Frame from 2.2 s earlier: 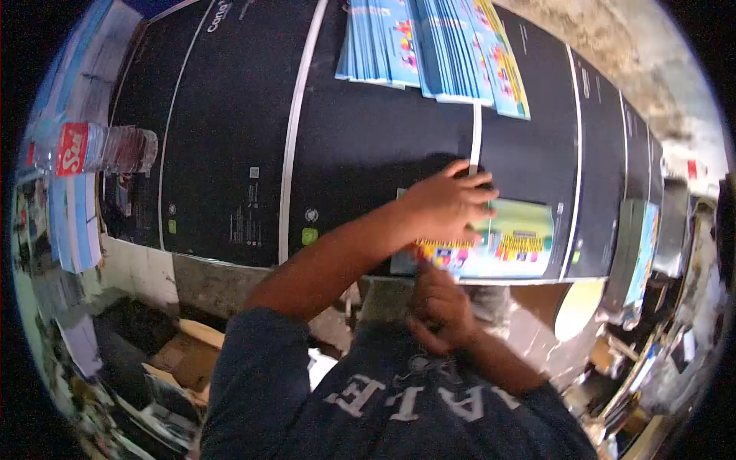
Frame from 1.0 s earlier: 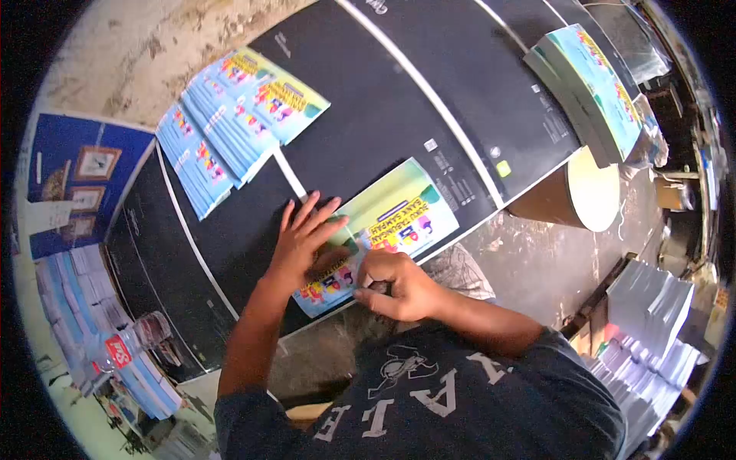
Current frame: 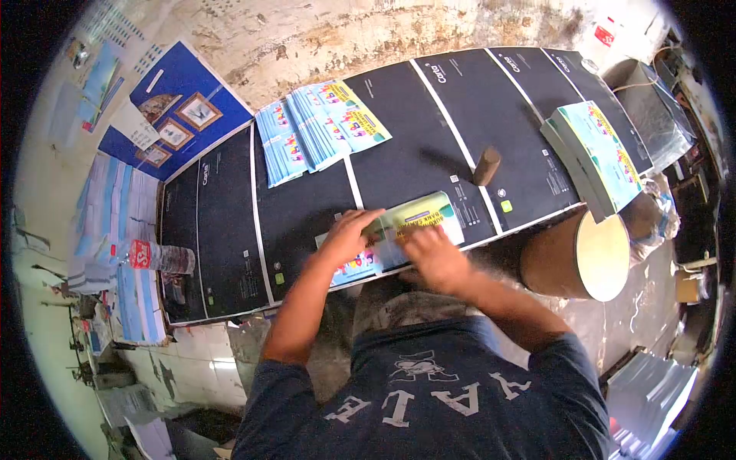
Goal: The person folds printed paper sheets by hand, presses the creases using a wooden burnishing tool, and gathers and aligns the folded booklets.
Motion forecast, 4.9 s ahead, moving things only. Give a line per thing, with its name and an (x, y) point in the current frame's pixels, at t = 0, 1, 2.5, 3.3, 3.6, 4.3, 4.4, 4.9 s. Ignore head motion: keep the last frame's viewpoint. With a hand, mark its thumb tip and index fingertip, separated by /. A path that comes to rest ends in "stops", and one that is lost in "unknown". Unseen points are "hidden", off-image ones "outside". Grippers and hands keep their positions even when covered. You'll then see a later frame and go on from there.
wooden burnishing tool: (486, 167) (486, 167) (486, 167) (404, 246) (401, 235) (424, 236) (416, 228) (418, 233)
stack of folded printed booklets: (389, 238) (331, 223) (392, 231) (391, 228) (400, 226) (405, 219) stops
left hand: (373, 238)/(381, 211) (345, 244)/(331, 220) (388, 219)/(386, 205) (385, 220)/(389, 203) (393, 228)/(397, 213) (396, 228)/(399, 208) (393, 228)/(394, 205) (394, 212)/(390, 203)
right hand: (414, 269)/(403, 240) (360, 245)/(357, 223) (509, 158)/(527, 158) (391, 259)/(399, 262) (394, 240)/(398, 243) (422, 230)/(426, 235) (416, 225)/(420, 229) (418, 231)/(421, 234)

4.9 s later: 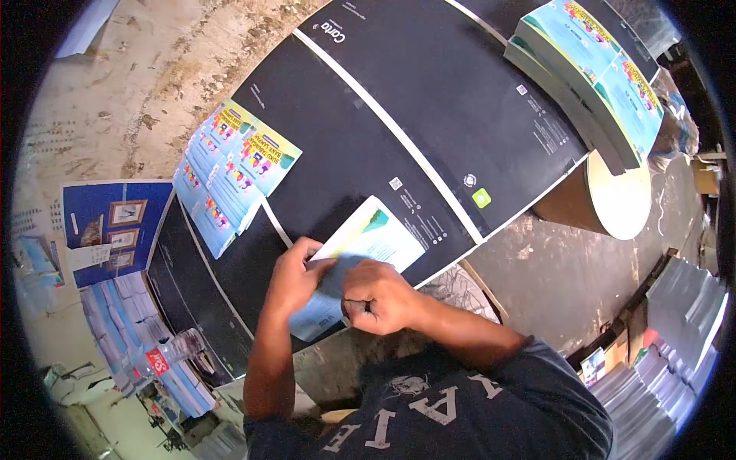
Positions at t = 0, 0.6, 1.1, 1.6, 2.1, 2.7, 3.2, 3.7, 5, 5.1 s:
wooden burnishing tool: (358, 306) (359, 307) (363, 316) (350, 307) (395, 276) (401, 280) (391, 297) (388, 304) (332, 334) (337, 338)
stack of folded printed booklets: (347, 264) (348, 259) (354, 256) (350, 254) (360, 254) (359, 252) (356, 254) (336, 271) (327, 282) (325, 283)
left hand: (332, 264)/(325, 250) (332, 268)/(334, 257) (332, 275)/(329, 264) (336, 259)/(324, 234) (362, 265)/(330, 230) (361, 262)/(332, 230) (363, 263)/(333, 228) (340, 258)/(328, 233) (335, 293)/(331, 255) (333, 295)/(329, 257)
right hand: (355, 308)/(360, 309) (355, 307)/(360, 305) (355, 320)/(361, 311) (347, 314)/(353, 306) (417, 377)/(413, 341) (410, 322)/(409, 310) (383, 299)/(393, 296) (394, 329)/(387, 323) (312, 346)/(320, 347) (316, 352)/(323, 352)

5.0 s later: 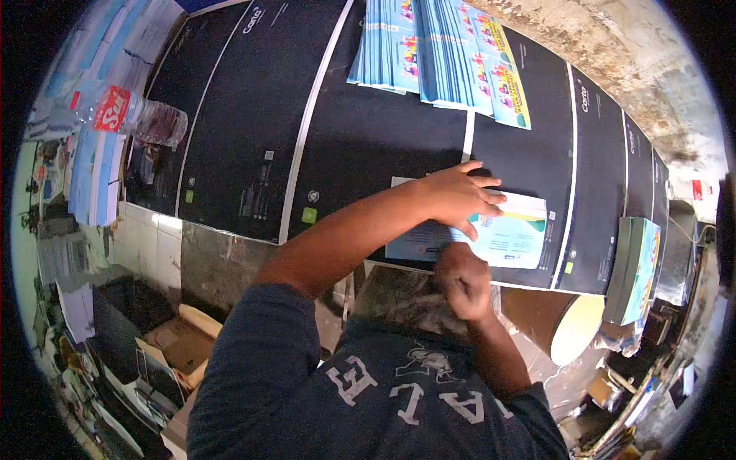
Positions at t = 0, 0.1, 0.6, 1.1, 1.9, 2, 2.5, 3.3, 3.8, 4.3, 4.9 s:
wooden burnishing tool: (460, 276) (462, 283) (434, 280) (428, 278) (434, 273) (433, 276) (433, 272) (458, 267) (423, 278) (388, 277) (608, 225)
stack of folded printed booklets: (466, 225) (466, 225) (464, 222) (451, 222) (464, 223) (465, 224) (475, 225) (472, 221) (462, 217) (471, 220) (488, 229)
left hand: (468, 241)/(499, 213) (468, 241)/(498, 213) (474, 238)/(501, 209) (395, 225)/(373, 201) (403, 217)/(390, 203) (408, 211)/(397, 203) (445, 227)/(473, 199) (451, 227)/(465, 201) (443, 228)/(459, 205) (444, 225)/(455, 208) (453, 223)/(468, 208)
right hand: (449, 276)/(450, 282) (443, 283)/(450, 288) (415, 277)/(419, 282) (411, 279)/(412, 282) (414, 276)/(415, 278) (414, 273)/(417, 278) (416, 269)/(418, 276) (454, 271)/(447, 282) (410, 287)/(414, 286) (381, 296)/(380, 288) (620, 215)/(605, 217)

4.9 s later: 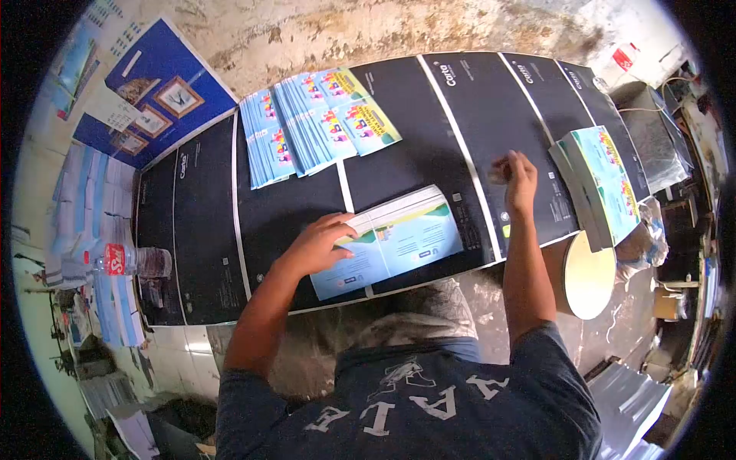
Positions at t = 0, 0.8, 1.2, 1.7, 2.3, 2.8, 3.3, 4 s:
stack of folded printed booklets: (383, 244) (397, 275) (321, 285) (323, 249) (324, 229) (370, 251) (376, 280) (378, 276)
left hand: (349, 254)/(355, 237) (362, 286)/(371, 268) (300, 287)/(325, 255) (344, 277)/(329, 246) (323, 262)/(324, 248) (352, 268)/(342, 258) (363, 276)/(365, 267) (366, 271)/(367, 264)
right hand: (510, 152)/(499, 165) (408, 299)/(397, 285) (376, 303)/(380, 281) (360, 276)/(354, 246) (355, 259)/(347, 234) (382, 273)/(385, 253) (387, 279)/(384, 271) outside

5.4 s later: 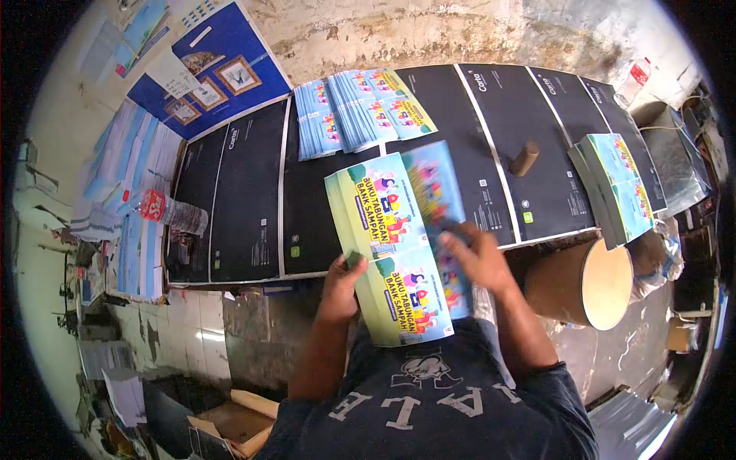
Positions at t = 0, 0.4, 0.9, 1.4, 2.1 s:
small batch of folded printed booklets: (440, 224) (463, 223) (424, 230) (444, 220) (433, 221)
right hand: (446, 237)/(445, 228) (472, 225)/(478, 230) (442, 234)/(443, 244) (456, 227)/(454, 239) (424, 252)/(435, 251)

